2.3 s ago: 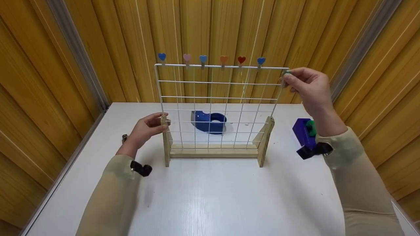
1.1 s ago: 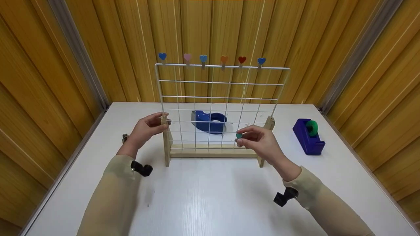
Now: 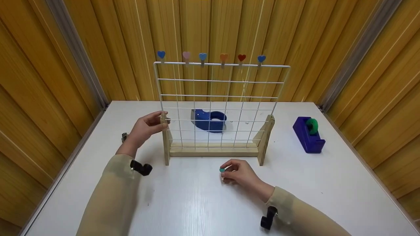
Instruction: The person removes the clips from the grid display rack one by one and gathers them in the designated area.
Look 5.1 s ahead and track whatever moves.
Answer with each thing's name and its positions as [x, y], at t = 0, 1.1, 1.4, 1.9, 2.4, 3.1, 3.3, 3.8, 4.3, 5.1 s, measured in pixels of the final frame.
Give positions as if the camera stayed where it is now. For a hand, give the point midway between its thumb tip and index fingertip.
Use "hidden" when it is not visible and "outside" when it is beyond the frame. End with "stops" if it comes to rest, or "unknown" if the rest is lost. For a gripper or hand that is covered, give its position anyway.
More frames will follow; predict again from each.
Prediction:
right hand: [224, 174] [224, 175] [227, 172] [234, 161] [245, 144] [270, 100] [275, 83] [276, 53] [264, 61] [263, 61]

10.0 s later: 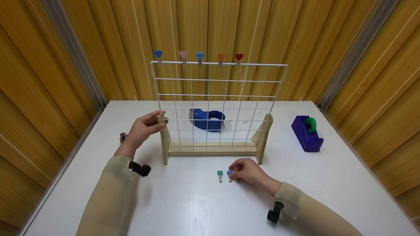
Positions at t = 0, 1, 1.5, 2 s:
right hand: [233, 175] [242, 147] [251, 116] [255, 76]

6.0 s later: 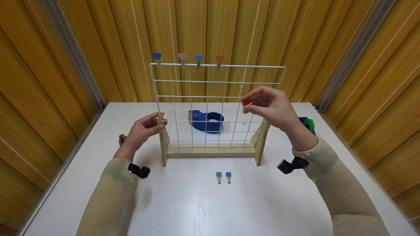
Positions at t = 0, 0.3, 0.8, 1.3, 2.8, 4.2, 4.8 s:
red heart clip: [245, 105] [247, 115] [245, 136] [243, 154] [238, 176] stops
right hand: [250, 105] [250, 116] [248, 136] [245, 155] [240, 177] [244, 156] [245, 133]

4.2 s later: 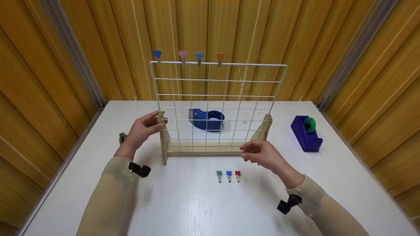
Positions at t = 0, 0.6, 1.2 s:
right hand: [245, 154] [246, 132] [241, 98]

